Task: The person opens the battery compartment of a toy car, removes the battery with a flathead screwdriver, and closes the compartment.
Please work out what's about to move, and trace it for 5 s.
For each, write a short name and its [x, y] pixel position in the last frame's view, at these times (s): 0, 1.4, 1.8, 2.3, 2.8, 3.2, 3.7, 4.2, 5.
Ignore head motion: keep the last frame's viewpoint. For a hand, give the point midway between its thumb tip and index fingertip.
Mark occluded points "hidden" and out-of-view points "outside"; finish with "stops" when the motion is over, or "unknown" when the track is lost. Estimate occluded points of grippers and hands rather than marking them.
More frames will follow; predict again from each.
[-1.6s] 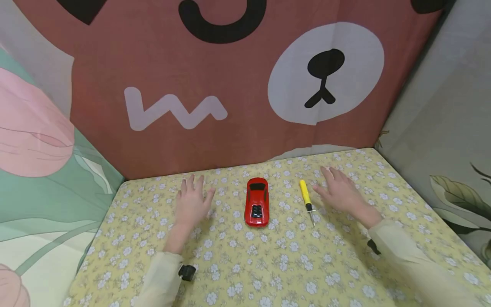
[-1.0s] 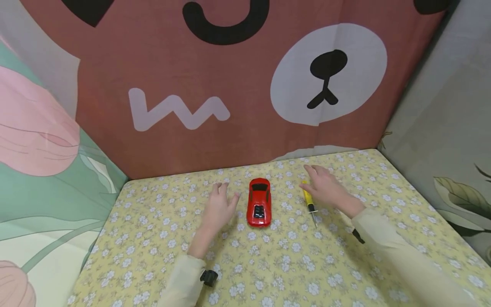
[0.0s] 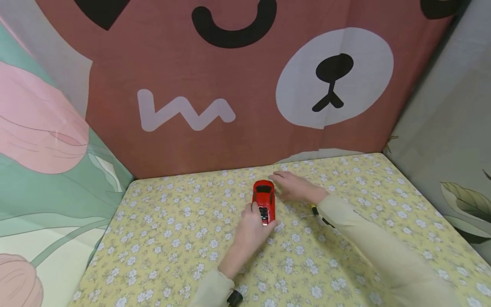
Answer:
red toy car: [264, 202] [263, 204] [264, 202] [265, 202] [265, 201] [266, 201] [266, 202] [267, 201] [267, 191]
left hand: [269, 214] [263, 213] [257, 211] [255, 205] [252, 201] [255, 203] [255, 205] [256, 200] [252, 187]
right hand: [277, 188] [267, 192] [271, 197] [277, 200] [279, 204] [280, 203] [279, 203] [282, 198] [283, 185]

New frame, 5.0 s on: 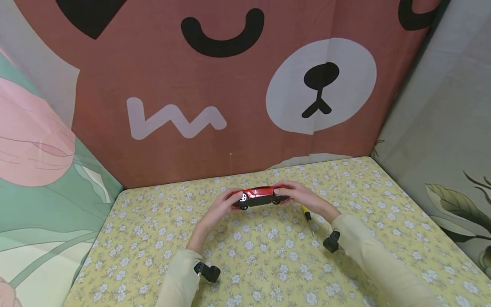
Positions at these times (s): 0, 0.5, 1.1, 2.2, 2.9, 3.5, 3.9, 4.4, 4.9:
right hand: [275, 190] [277, 185] [279, 183] [282, 181] [282, 181] [281, 181] [282, 182] [282, 183] [276, 194]

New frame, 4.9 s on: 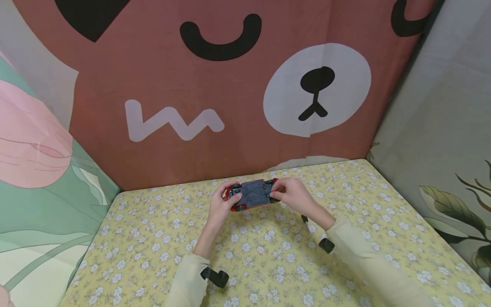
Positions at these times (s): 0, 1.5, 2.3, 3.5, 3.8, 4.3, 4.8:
black battery cover: [256, 194] [256, 193] [257, 193] [268, 188] [281, 184] [303, 181] [318, 186]
right hand: [273, 195] [270, 197] [263, 186] [275, 181] [287, 177] [310, 174] [326, 178]

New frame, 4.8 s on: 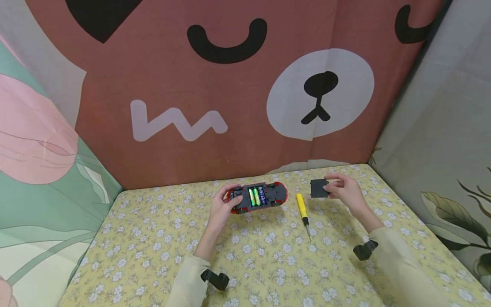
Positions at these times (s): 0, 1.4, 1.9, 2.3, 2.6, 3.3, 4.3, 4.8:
black battery cover: [319, 188] [322, 199] [323, 201] [323, 202] stops
right hand: [327, 181] [327, 192] [329, 196] [329, 200] [328, 196] [307, 195] [302, 201] [299, 202]

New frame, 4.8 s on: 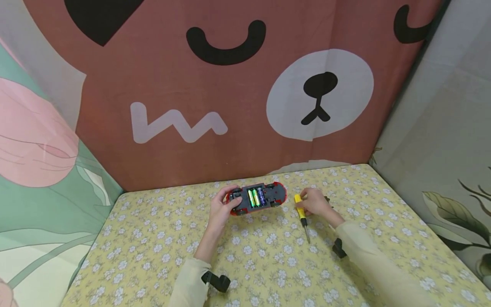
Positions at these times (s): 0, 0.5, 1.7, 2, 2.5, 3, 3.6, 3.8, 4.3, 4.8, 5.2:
yellow-handled screwdriver: [301, 211] [300, 212] [305, 173] [299, 166] [290, 162] [277, 165] [268, 168] [267, 168] [264, 168] [265, 167] [268, 167]
right hand: [300, 203] [298, 201] [307, 164] [306, 157] [297, 154] [284, 157] [273, 160] [271, 161] [265, 162] [264, 159] [268, 157]

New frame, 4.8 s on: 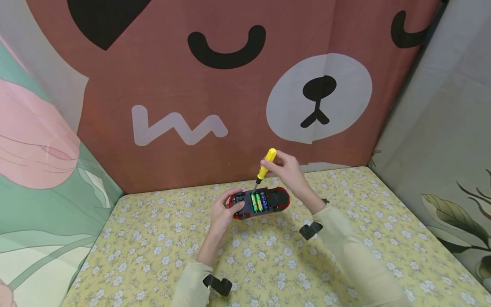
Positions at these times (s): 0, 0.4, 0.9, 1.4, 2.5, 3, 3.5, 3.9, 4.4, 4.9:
yellow-handled screwdriver: [265, 169] [268, 169] [272, 168] [276, 167] [277, 177] [276, 180] [275, 195] [276, 210] [279, 223] [282, 196]
right hand: [263, 161] [268, 159] [273, 158] [278, 156] [278, 168] [276, 174] [272, 198] [271, 216] [271, 230] [276, 201]

